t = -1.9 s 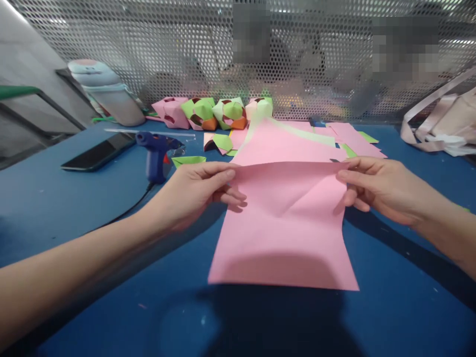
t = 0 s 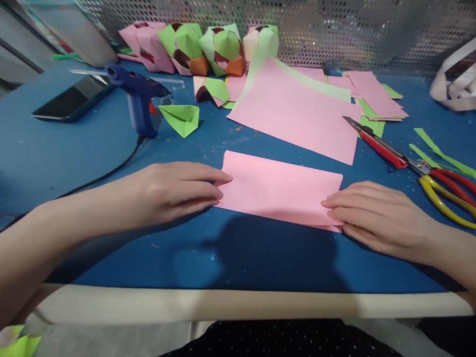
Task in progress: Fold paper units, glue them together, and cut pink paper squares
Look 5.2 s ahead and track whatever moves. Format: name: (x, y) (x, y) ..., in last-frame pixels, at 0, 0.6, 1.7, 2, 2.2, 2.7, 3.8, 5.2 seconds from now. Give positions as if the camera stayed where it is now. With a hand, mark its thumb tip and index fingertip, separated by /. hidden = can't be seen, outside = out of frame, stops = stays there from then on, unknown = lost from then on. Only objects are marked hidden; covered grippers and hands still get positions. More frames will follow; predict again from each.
left hand: (210, 201)/(227, 199) (202, 201)/(222, 200) (215, 203)/(226, 202) (216, 200)/(225, 199) (217, 198)/(224, 198) (219, 199)/(227, 202) (210, 194)/(226, 197) (248, 240)/(252, 199)
right hand: (344, 224)/(327, 218) (352, 226)/(337, 227) (352, 224)/(333, 223) (352, 224)/(331, 221) (352, 226)/(331, 223) (352, 223)/(330, 220) (358, 220)/(335, 224) (353, 223)/(331, 224)

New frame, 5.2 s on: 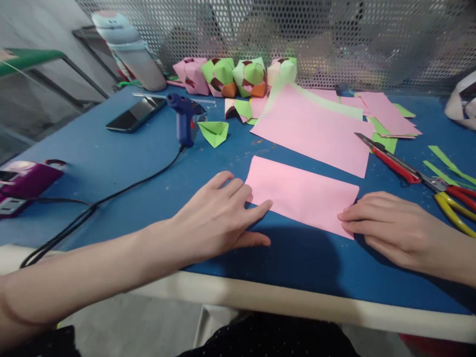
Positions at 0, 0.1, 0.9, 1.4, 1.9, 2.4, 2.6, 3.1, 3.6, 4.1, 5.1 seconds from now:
pink paper sheet: (301, 195) (301, 196) (296, 192) (296, 193) (289, 190) (288, 195) (291, 198) (294, 194) (296, 195) (293, 197) (311, 198)
left hand: (267, 239)/(270, 203) (278, 251)/(265, 212) (316, 293)/(313, 219) (315, 295)/(307, 222) (323, 298)/(306, 220) (321, 299)/(309, 222) (320, 296)/(311, 220) (315, 293)/(311, 220) (316, 295)/(308, 221) (317, 294)/(311, 221) (284, 170)/(293, 150)
right hand: (365, 232)/(343, 231) (361, 232)/(343, 232) (335, 228)/(325, 221) (330, 218)/(323, 209) (307, 251)/(291, 188) (286, 210)/(265, 178) (267, 196)/(254, 168) (310, 214)/(291, 170) (352, 237)/(334, 182) (274, 196)/(257, 165) (335, 195)/(328, 175)

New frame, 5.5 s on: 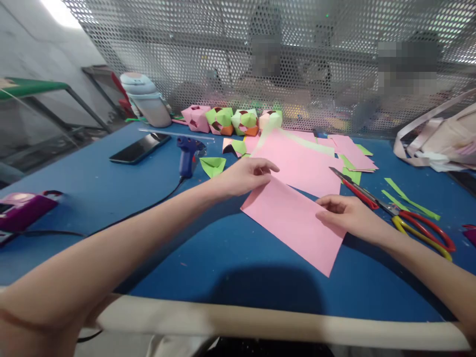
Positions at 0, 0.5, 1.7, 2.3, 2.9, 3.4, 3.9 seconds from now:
pink paper sheet: (296, 222) (295, 200) (262, 183) (261, 182) stops
red utility knife: (356, 189) (356, 189) (350, 183) (348, 180) (356, 183) stops
left hand: (273, 178)/(279, 171) (268, 170)/(268, 164) (268, 148)/(273, 145) (284, 156)/(293, 153) (272, 219)/(273, 200) (259, 221)/(248, 208) (263, 230)/(255, 204)
right hand: (317, 214)/(315, 212) (310, 212)/(304, 204) (350, 190)/(346, 184) (351, 183)/(344, 174) (275, 207)/(270, 192) (293, 195)/(301, 192) (260, 227)/(254, 197)

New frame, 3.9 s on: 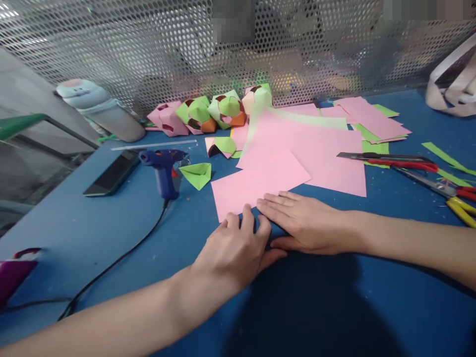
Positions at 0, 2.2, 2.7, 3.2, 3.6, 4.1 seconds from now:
left hand: (277, 248)/(261, 216) (424, 306)/(378, 279) (398, 269)/(364, 250) (394, 275)/(370, 263) (297, 179)/(283, 149) (291, 186)/(284, 157)

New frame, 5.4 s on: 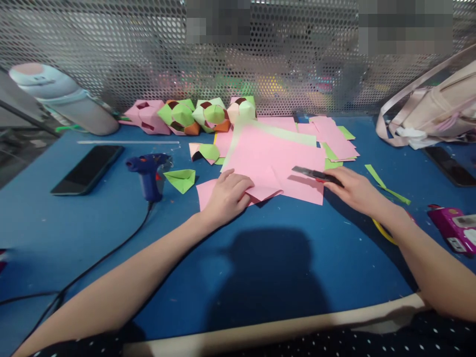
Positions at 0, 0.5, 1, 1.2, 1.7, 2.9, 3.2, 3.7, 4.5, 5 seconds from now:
red utility knife: (320, 176) (309, 193) (311, 198) (310, 197) (310, 198) (308, 203) (307, 204) (307, 205) (302, 206) (298, 209)
right hand: (327, 184)/(321, 174) (316, 199)/(309, 191) (320, 203)/(309, 193) (320, 204)/(309, 194) (321, 206)/(309, 196) (318, 211)/(307, 201) (317, 212)/(306, 201) (316, 214)/(305, 203) (311, 216)/(300, 204) (308, 217)/(297, 206)

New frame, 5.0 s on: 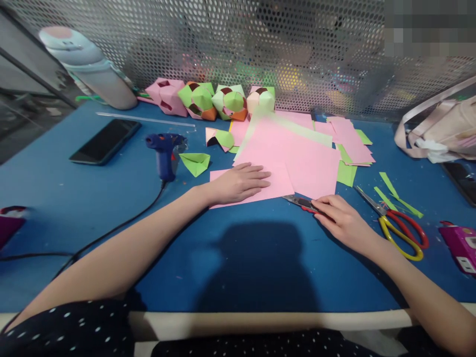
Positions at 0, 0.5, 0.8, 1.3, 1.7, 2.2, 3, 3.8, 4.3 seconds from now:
red utility knife: (309, 206) (304, 207) (304, 209) (302, 208) (302, 210) (297, 212) (289, 213) (282, 214) (278, 215)
right hand: (318, 216)/(308, 204) (314, 218)/(305, 204) (313, 219)/(305, 205) (310, 219)/(302, 206) (309, 220)/(301, 207) (306, 222)/(296, 209) (298, 224)/(289, 210) (291, 225)/(281, 211) (285, 225)/(278, 210)

